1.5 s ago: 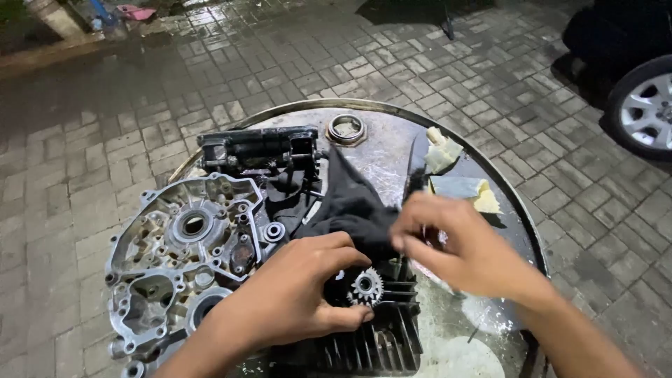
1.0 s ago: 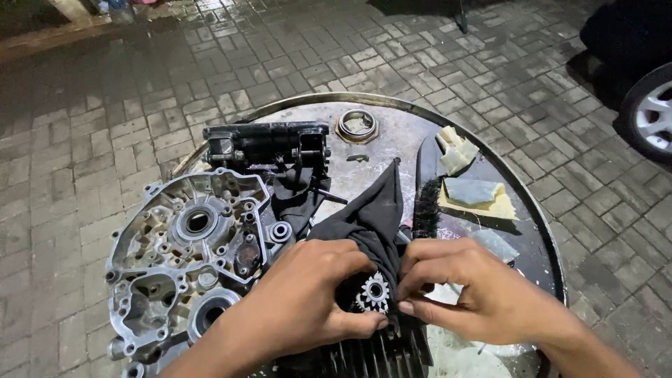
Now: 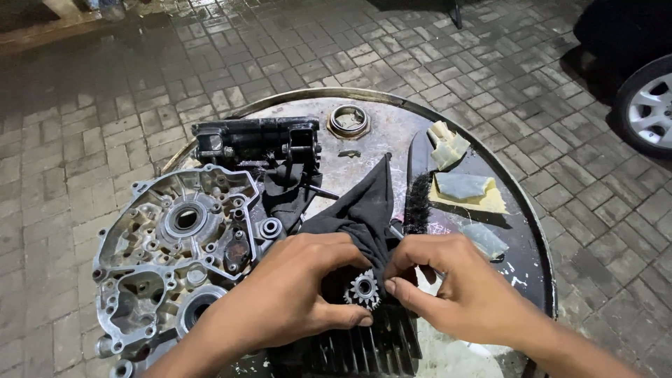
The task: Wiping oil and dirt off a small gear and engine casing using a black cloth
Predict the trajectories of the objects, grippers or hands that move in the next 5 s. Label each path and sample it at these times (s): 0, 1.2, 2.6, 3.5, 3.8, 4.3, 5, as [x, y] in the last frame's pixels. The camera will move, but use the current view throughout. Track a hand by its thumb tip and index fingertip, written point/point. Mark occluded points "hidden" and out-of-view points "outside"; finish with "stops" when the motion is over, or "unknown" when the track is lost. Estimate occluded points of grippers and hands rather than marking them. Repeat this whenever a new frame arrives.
left hand: [373, 326]/[366, 273] [366, 322]/[374, 265] [354, 321]/[363, 271] [371, 332]/[371, 267] [369, 326]/[358, 271] [356, 319]/[362, 272] [354, 322]/[366, 274]
right hand: [388, 281]/[388, 287] [387, 280]/[380, 259] [392, 281]/[379, 289] [420, 259]/[399, 270] [387, 289]/[399, 286] [382, 281]/[388, 285] [380, 279]/[394, 282]

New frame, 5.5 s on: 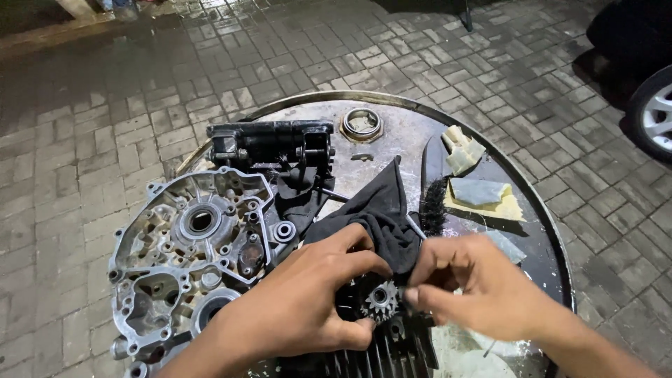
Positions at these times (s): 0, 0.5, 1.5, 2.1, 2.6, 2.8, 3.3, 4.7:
left hand: [368, 327]/[388, 273] [382, 330]/[373, 279] [383, 333]/[373, 276] [388, 340]/[371, 274] [376, 329]/[370, 268] [378, 327]/[373, 276] [376, 327]/[382, 275] [371, 327]/[384, 278]
right hand: [406, 297]/[418, 304] [400, 290]/[412, 286] [406, 294]/[412, 291] [389, 279]/[396, 274] [401, 243]/[405, 243] [398, 261]/[399, 256] [414, 293]/[418, 295] [402, 302]/[425, 300]

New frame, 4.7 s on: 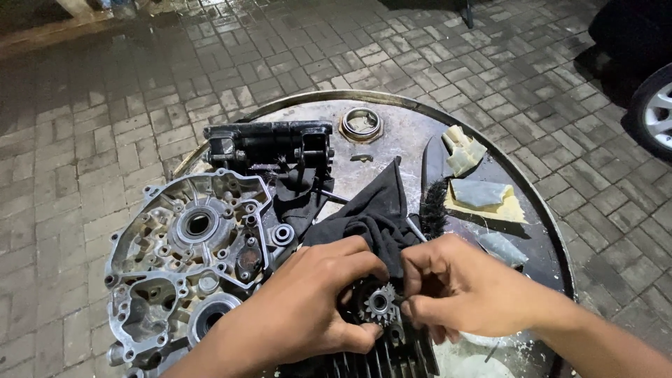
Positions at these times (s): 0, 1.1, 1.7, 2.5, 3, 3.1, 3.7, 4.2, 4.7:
left hand: [371, 334]/[385, 283] [381, 336]/[384, 280] [369, 332]/[388, 270] [376, 338]/[381, 268] [370, 337]/[384, 269] [367, 336]/[384, 270] [364, 333]/[385, 273] stops
right hand: [402, 308]/[426, 306] [402, 290]/[407, 300] [404, 302]/[411, 310] [395, 299]/[418, 302] [401, 296]/[412, 305] [398, 281]/[410, 289] [401, 284]/[408, 293] [401, 296]/[426, 304] [405, 278]/[396, 269]

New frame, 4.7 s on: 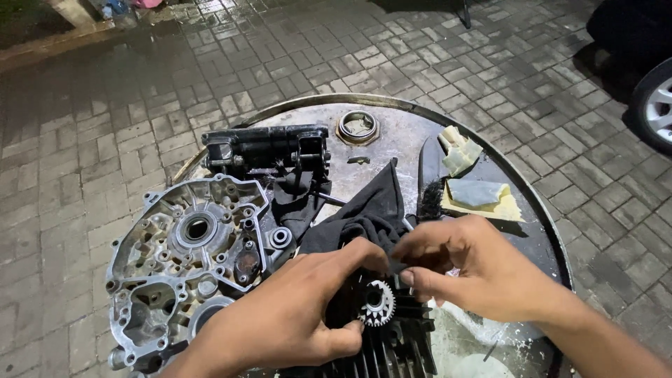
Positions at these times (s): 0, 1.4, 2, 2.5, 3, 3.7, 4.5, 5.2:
left hand: [358, 334]/[379, 277] [376, 334]/[377, 285] [377, 334]/[376, 285] [377, 336]/[378, 282] [378, 336]/[378, 282] [367, 332]/[384, 288] [359, 326]/[379, 288] [353, 329]/[380, 275]
right hand: [399, 279]/[390, 270] [392, 301]/[399, 304] [388, 306]/[403, 308] [393, 313]/[406, 313] [390, 305]/[405, 309] [399, 291]/[410, 293] [397, 286]/[401, 296] [397, 293]/[394, 300]

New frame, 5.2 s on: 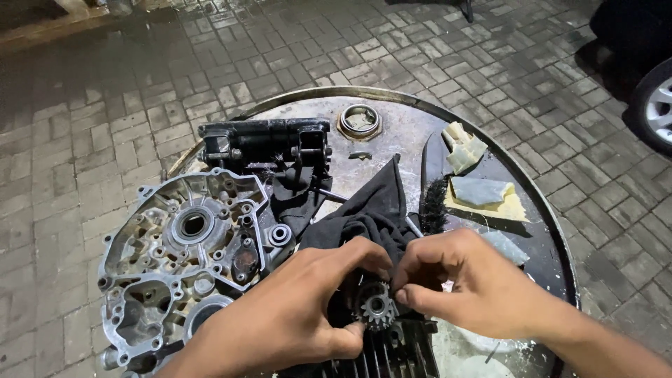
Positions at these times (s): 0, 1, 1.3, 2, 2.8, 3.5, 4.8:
left hand: [356, 332]/[384, 276] [376, 333]/[392, 262] [371, 334]/[385, 272] [370, 333]/[388, 274] [364, 334]/[401, 270] [372, 332]/[385, 283] [365, 333]/[389, 282]
right hand: [401, 294]/[397, 301] [404, 293]/[405, 302] [406, 302]/[406, 313] [399, 305]/[415, 298] [420, 276]/[425, 273] [401, 299]/[404, 305] [403, 292]/[402, 301]

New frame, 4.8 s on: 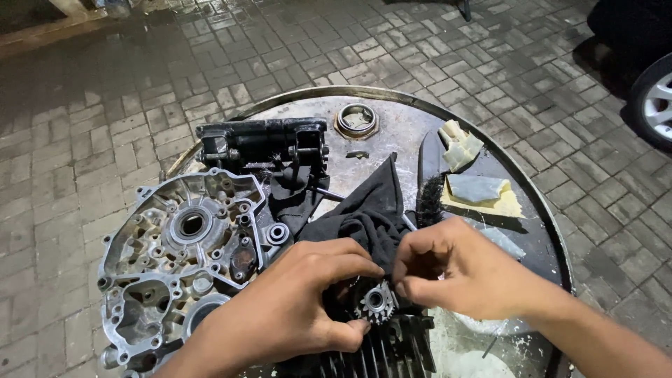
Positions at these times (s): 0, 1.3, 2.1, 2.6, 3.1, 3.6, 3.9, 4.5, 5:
left hand: [362, 328]/[386, 278] [358, 329]/[382, 272] [361, 329]/[391, 269] [380, 333]/[392, 267] [372, 327]/[383, 269] [369, 330]/[387, 258] [371, 329]/[388, 260] [369, 330]/[389, 250] [369, 326]/[389, 248]
right hand: [400, 288]/[399, 297] [402, 265]/[399, 275] [396, 278]/[397, 291] [397, 293]/[402, 299] [399, 295]/[402, 304] [391, 296]/[398, 300] [397, 298]/[394, 305] [392, 279]/[391, 275] [393, 294]/[392, 295]

